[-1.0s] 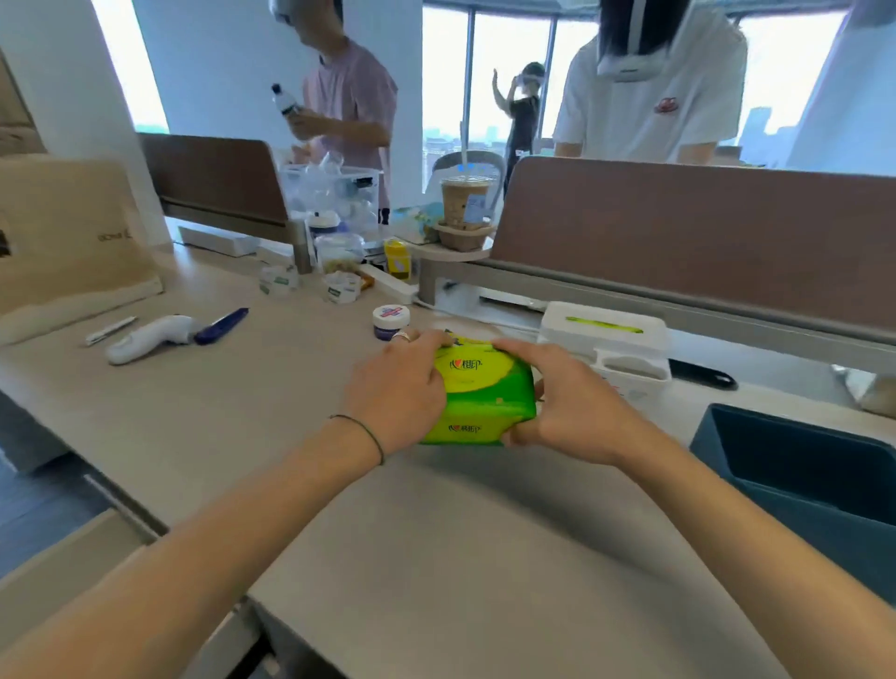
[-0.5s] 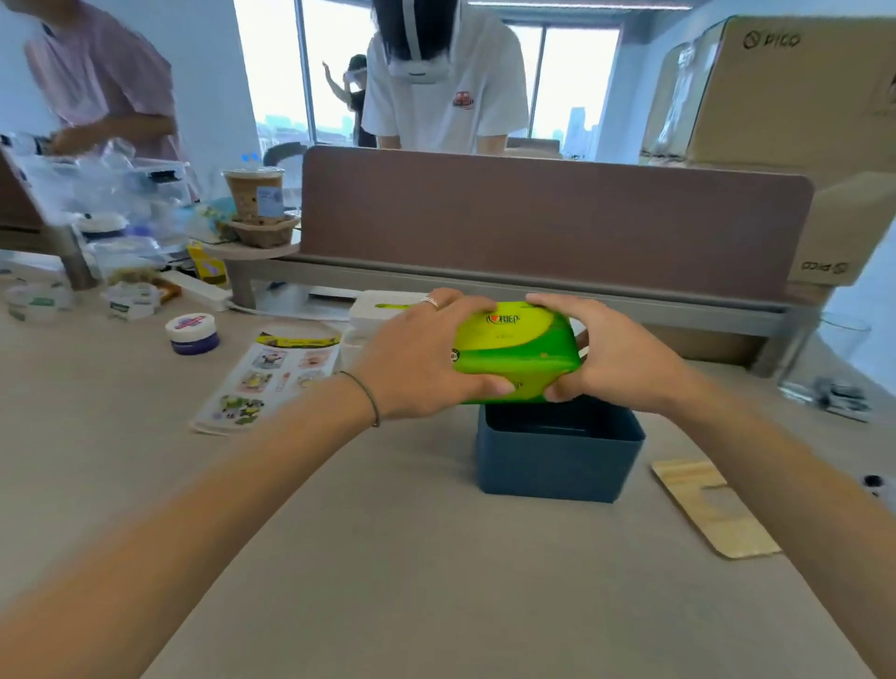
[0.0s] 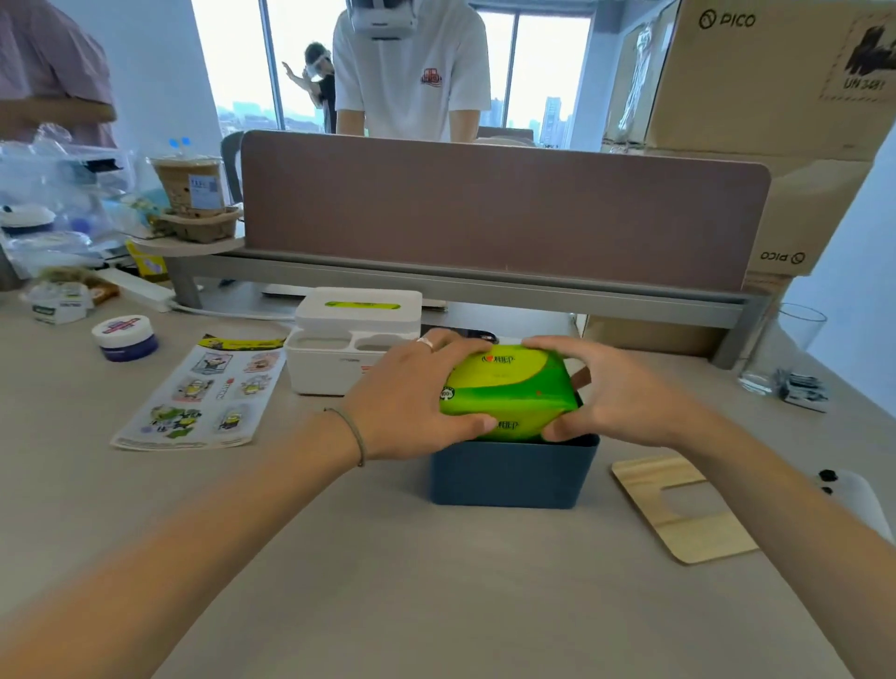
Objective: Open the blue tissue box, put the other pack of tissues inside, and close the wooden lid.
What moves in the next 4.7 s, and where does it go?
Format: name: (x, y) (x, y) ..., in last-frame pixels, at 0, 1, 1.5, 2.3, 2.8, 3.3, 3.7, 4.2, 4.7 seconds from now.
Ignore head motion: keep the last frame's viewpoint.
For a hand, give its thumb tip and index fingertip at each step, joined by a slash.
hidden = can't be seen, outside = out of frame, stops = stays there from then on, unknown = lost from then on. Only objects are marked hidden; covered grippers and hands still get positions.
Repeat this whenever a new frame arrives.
green tissue pack: (507, 392) (525, 415) (489, 411) stops
slotted wooden lid: (686, 505) (686, 505) (702, 502) (734, 480) (612, 405) (504, 396) (495, 399) stops
left hand: (497, 420)/(491, 343) (557, 412)/(548, 384) (730, 569)/(678, 440) (750, 517)/(708, 429) (600, 439)/(569, 357) (455, 427)/(465, 351) (441, 428)/(458, 340) (438, 429)/(455, 344) (441, 425)/(456, 354)
right hand: (541, 434)/(521, 342) (579, 382)/(560, 376) (764, 497)/(727, 488) (747, 475)/(728, 461) (656, 489)/(634, 432) (548, 457)/(535, 379) (535, 451)/(515, 353) (539, 455)/(517, 354) (544, 457)/(521, 352)

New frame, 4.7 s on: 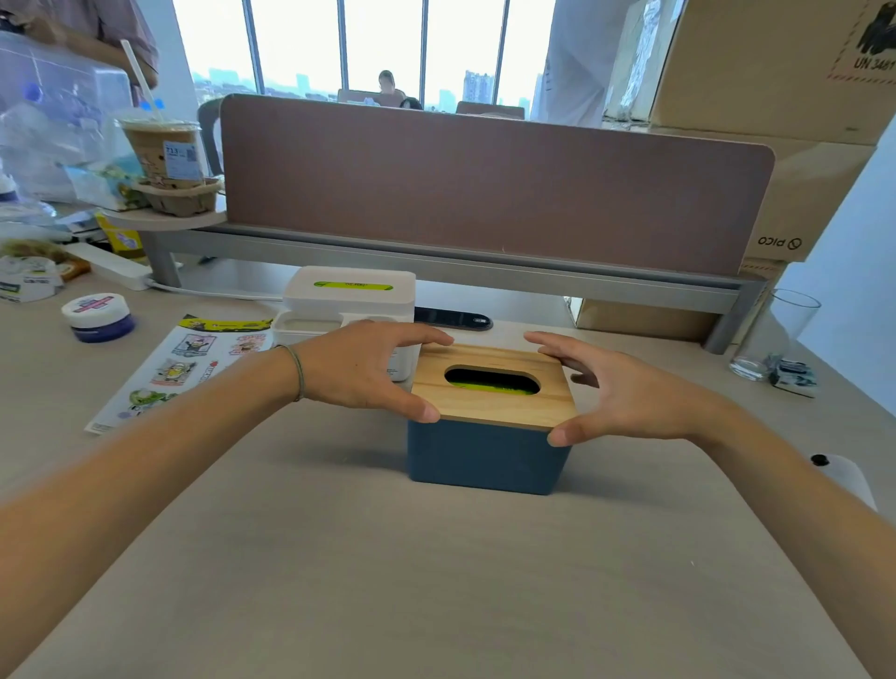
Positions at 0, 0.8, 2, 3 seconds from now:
green tissue pack: (490, 389) (490, 389) (487, 382) (508, 332)
blue tissue box: (487, 445) (487, 445) (487, 435) (509, 376)
slotted wooden lid: (493, 384) (492, 384) (489, 378) (512, 326)
left hand: (439, 412)/(453, 337) (446, 418)/(455, 342) (435, 349)/(451, 343) (452, 322)/(465, 303)
right hand: (545, 444)/(521, 336) (549, 440)/(521, 338) (539, 365)/(530, 355) (559, 348)/(548, 320)

